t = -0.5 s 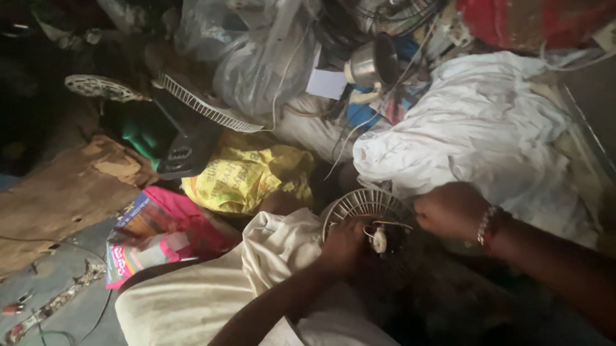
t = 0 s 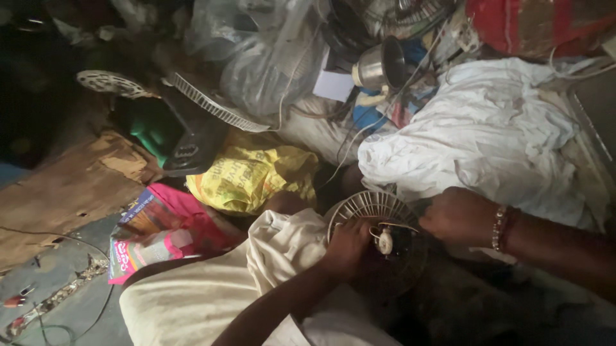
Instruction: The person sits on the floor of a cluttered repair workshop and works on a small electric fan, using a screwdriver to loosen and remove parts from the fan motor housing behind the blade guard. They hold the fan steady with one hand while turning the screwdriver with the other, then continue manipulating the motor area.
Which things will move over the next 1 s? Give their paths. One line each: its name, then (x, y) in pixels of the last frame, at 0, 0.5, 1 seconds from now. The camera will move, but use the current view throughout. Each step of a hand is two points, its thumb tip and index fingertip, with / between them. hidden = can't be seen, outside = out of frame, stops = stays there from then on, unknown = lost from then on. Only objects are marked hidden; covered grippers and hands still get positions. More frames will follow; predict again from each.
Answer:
small electric fan with wire guard: (382, 240) (387, 220) (386, 214)
left hand: (384, 263)/(381, 221) (377, 215)/(381, 207) (383, 228)/(379, 208)
right hand: (439, 232)/(436, 228) (428, 206)/(428, 200) (434, 188)/(439, 185)

